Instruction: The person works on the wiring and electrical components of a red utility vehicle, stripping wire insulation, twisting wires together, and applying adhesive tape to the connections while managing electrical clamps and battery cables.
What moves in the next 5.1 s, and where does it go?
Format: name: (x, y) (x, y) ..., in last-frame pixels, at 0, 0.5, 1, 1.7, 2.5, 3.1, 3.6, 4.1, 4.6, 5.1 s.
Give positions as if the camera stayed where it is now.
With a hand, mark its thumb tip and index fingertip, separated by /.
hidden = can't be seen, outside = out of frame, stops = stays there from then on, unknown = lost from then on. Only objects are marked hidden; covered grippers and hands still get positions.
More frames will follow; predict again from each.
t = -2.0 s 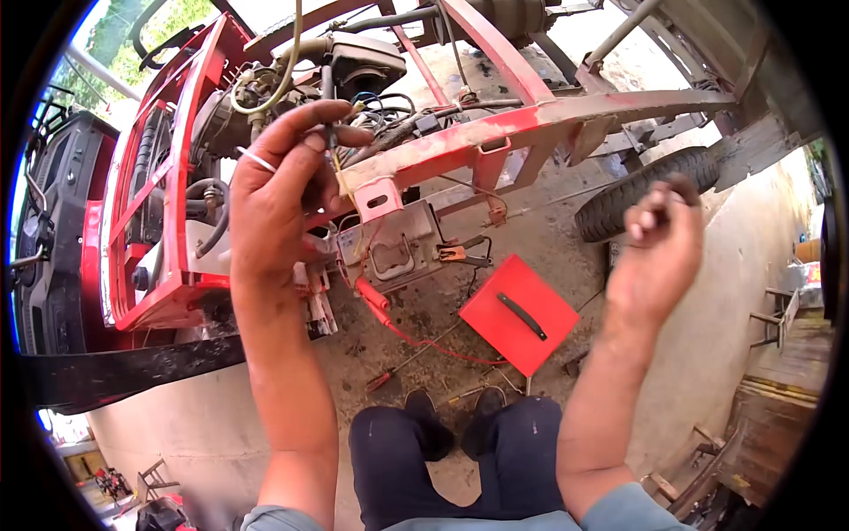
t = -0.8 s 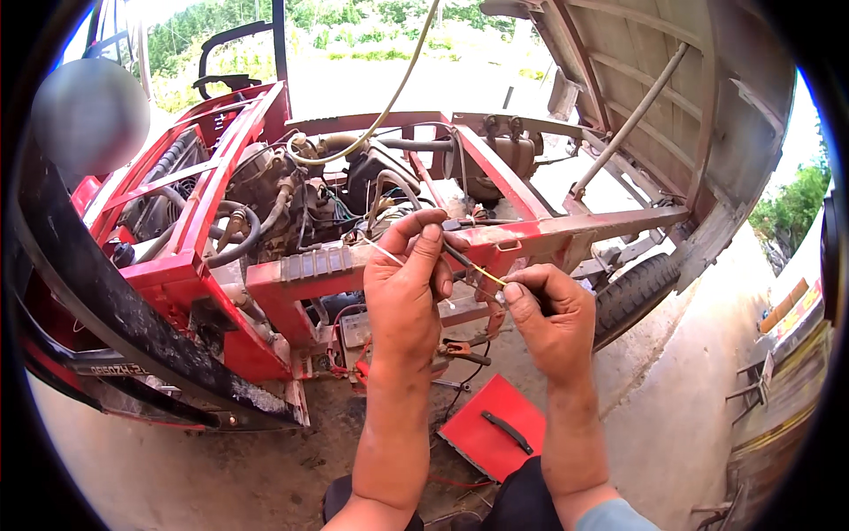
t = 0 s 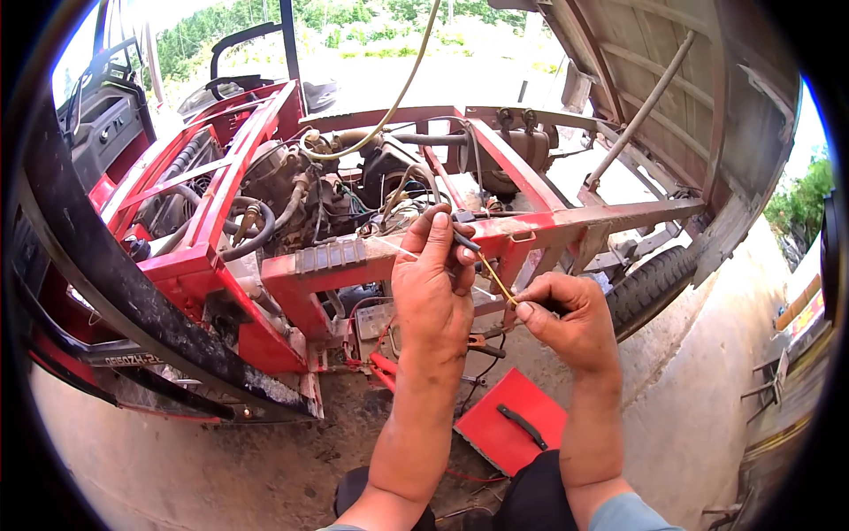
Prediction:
black-sleeved cable with yellow wire: (472, 247) (509, 242) (516, 248) (502, 250) (474, 232) (356, 181) (363, 198) (369, 212) (374, 223) (364, 228)
white zip tie: (394, 247) (482, 250) (495, 248) (473, 285) (437, 273) (348, 257) (354, 286) (323, 314) hidden hidden
left hand: (438, 219)/(442, 209) (509, 238)/(494, 219) (493, 244)/(494, 216) (488, 244)/(498, 232) (472, 236)/(475, 220) (356, 275)/(366, 264) (357, 288)/(354, 281) (359, 278)/(354, 263) (357, 274)/(354, 264) (360, 263)/(361, 252)
right hand: (520, 308)/(518, 305) (526, 271)/(516, 264) (534, 260)/(531, 271) (520, 281)/(515, 270) (562, 281)/(547, 279) (416, 182)/(408, 171) (397, 188)/(392, 190) (379, 182)/(373, 188) (384, 198)/(379, 196) (371, 193)/(369, 193)

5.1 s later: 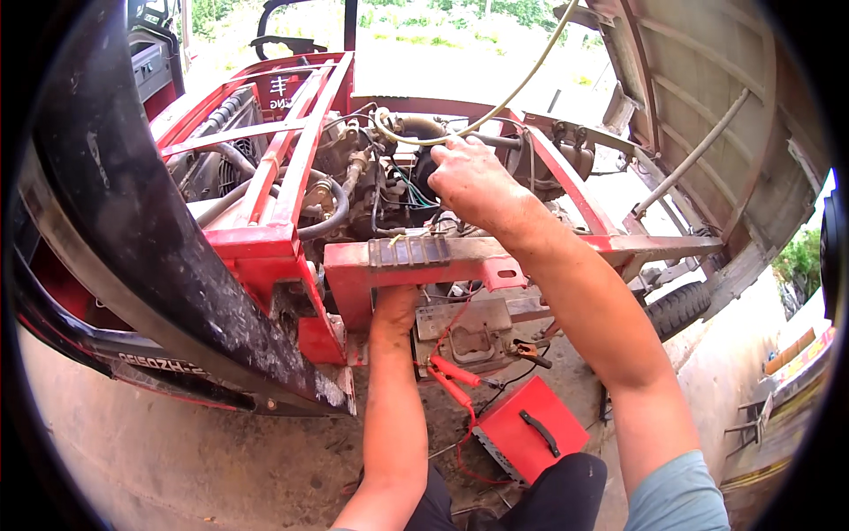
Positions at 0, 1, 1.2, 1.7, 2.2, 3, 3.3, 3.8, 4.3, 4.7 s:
black-sleeved cable with yellow wire: (431, 223) (414, 226) (418, 226) (444, 214) (445, 226) (451, 225) (535, 211) (530, 193) (502, 214) (485, 211)
left hand: (418, 257)/(417, 245) (404, 245)/(413, 227) (417, 250)/(418, 235) (407, 247)/(427, 228) (417, 253)/(424, 232) (428, 272)/(420, 259) (421, 268)/(416, 257) (418, 275)/(411, 262) (456, 293)/(465, 290) (466, 280)/(469, 268)
right hand: (450, 189)/(446, 188) (436, 216)/(438, 215) (439, 222)/(435, 223) (462, 200)/(461, 203) (463, 217)/(460, 222) (456, 199)/(454, 200) (554, 140)/(552, 122) (561, 190)/(563, 186) (504, 217)/(507, 213) (488, 226)/(488, 221)

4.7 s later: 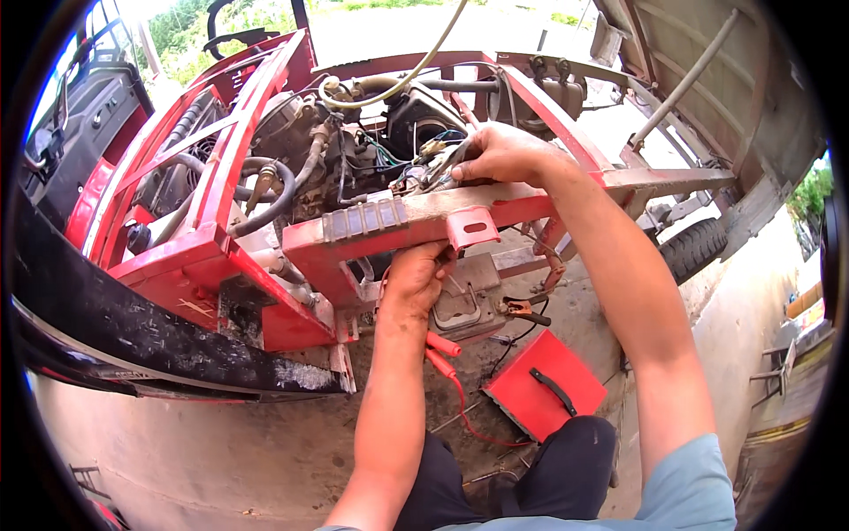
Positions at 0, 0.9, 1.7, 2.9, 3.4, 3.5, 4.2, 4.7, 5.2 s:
black-sleeved cable with yellow wire: (454, 159) (475, 195) (452, 196) (459, 192) (449, 158) (457, 149) (446, 128) (388, 177) (579, 214)
left hand: (445, 236)/(447, 223) (452, 236)/(456, 228) (452, 235)/(457, 221) (449, 232)/(447, 234) (449, 235)/(447, 233) (450, 239)/(449, 236) (381, 239)/(379, 229) (378, 227)/(381, 216) (411, 273)/(416, 276)
right hand: (457, 175)/(460, 169) (493, 173)/(473, 171) (456, 188)/(448, 188) (452, 174)/(458, 165) (452, 153)/(448, 151) (454, 144)/(450, 139) (415, 129)/(394, 138) (402, 199)/(404, 176) (602, 213)/(601, 206)

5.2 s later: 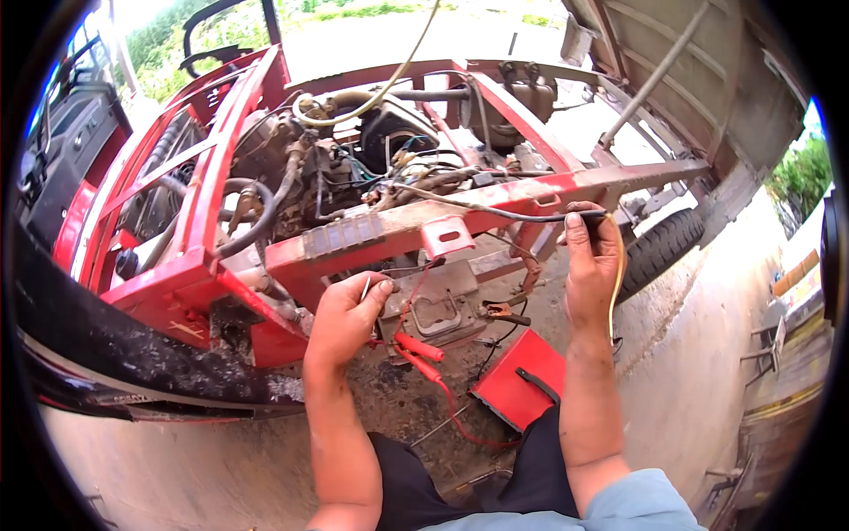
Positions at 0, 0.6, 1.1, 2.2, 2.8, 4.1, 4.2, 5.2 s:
black-sleeved cable with yellow wire: (550, 218) (551, 221) (489, 141) (463, 146) (464, 145) (410, 175) (388, 182) hidden
white zip tie: (365, 288) (444, 219) hidden hidden hidden hidden hidden hidden
left hand: (392, 285)/(397, 288) (479, 203)/(475, 182) (459, 118)/(445, 113) (424, 165)/(422, 168) (430, 167)/(428, 168) (425, 160)/(423, 164) (400, 155)/(399, 160) (355, 148)/(356, 149)
right hand: (572, 216)/(571, 209) (571, 226)/(552, 214) (484, 232)/(476, 213) (462, 217)/(461, 188) (460, 216)/(459, 190) (461, 217)/(457, 204) (446, 222)/(438, 210) (427, 217)/(415, 198)

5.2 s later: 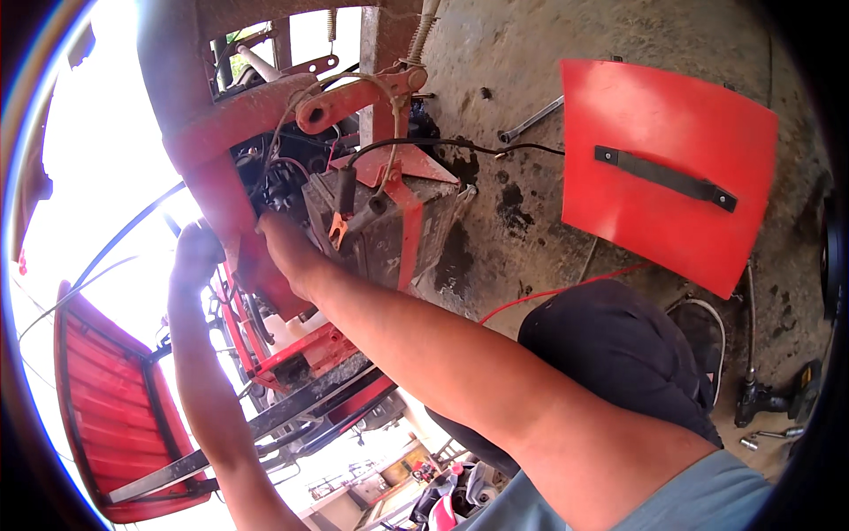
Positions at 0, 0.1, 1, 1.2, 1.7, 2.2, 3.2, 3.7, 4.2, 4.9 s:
black-sleeved cable with yellow wire: hidden hidden (221, 285) (227, 284) (220, 286) (227, 297) (224, 288) (218, 268) (227, 264) (186, 299)
left hand: (222, 239)/(225, 232) (224, 231)/(228, 224) (219, 218)/(225, 214) (221, 230)/(228, 225) (222, 225)/(228, 222) (230, 230)/(238, 223) (231, 207)/(238, 197) (233, 213)/(241, 210) (237, 211)/(245, 201) (198, 298)/(197, 297)
right hand: (259, 217)/(243, 225) (262, 215)/(247, 225) (262, 197)/(248, 205) (268, 197)/(252, 202) (266, 195)/(243, 203) (262, 194)/(246, 195) (261, 189)/(244, 197) (267, 192)/(253, 197) (275, 188)/(257, 195) (278, 162)/(265, 167)

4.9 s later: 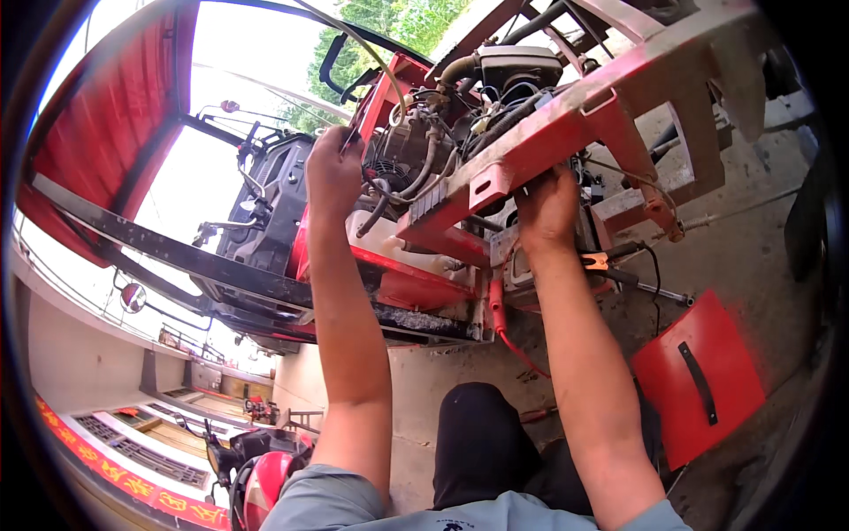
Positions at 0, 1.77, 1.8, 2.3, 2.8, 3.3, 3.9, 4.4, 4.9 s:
black-sleeved cable with yellow wire: (353, 130) (452, 194) (448, 199) (455, 275) (432, 279) (437, 279) (455, 277) (471, 276) hidden
white zip tie: hidden hidden hidden (460, 285) (471, 255) (482, 225) (480, 224) (482, 221) (467, 228)
left hand: (358, 141)/(353, 138) (436, 245)/(421, 241) (436, 248)/(423, 242) (443, 263)/(443, 251) (447, 248)/(456, 243) (480, 218)/(480, 206) (483, 213)/(477, 209) (493, 216)/(484, 210) (471, 218)/(466, 219)
right hand: (557, 158)/(534, 142) (443, 195)/(452, 181) (444, 196)/(452, 183) (399, 186)/(406, 175) (402, 197)/(417, 186) (450, 262)/(470, 264) (447, 261)/(471, 264) (442, 262)/(469, 265) (429, 253)/(460, 257)

